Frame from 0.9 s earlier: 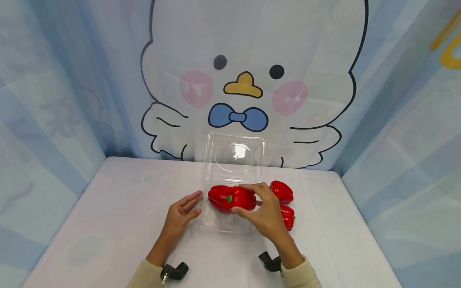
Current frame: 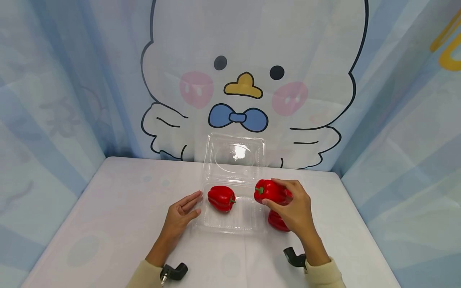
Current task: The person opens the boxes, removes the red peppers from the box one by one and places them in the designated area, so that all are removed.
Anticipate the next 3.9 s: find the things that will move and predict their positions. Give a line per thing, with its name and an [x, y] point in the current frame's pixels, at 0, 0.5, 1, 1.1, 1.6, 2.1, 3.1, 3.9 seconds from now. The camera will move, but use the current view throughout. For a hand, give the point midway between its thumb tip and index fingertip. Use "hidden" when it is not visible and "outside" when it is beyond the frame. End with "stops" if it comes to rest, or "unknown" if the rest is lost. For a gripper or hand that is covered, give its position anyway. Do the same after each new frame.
red bell pepper: [269, 192] [286, 189] [299, 188] [301, 188] [309, 188] [313, 191] [314, 194] [315, 194]
right hand: [269, 189] [286, 187] [299, 186] [300, 186] [309, 185] [312, 187] [313, 190] [311, 183]

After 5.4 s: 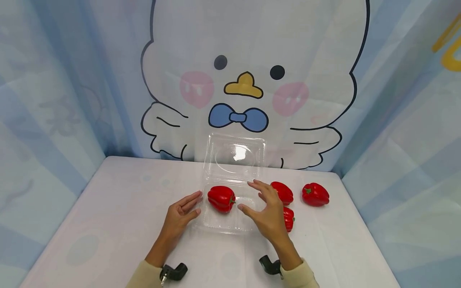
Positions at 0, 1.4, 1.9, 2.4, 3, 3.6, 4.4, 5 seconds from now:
red bell pepper: [221, 198] [221, 197] [221, 197] [227, 194] [238, 192] [255, 191] [277, 192] [295, 196]
right hand: [245, 194] [221, 195] [223, 195] [229, 194] [240, 192] [257, 191] [281, 191] [299, 195]

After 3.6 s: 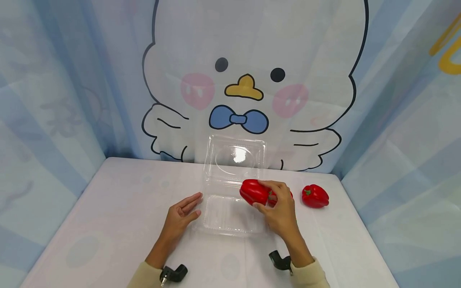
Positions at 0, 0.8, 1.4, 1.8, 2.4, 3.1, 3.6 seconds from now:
red bell pepper: [255, 192] [277, 193] [295, 198] [306, 202] [318, 212] [324, 219] [326, 224]
right hand: [257, 192] [281, 193] [299, 197] [309, 202] [321, 210] [328, 218] [330, 222]

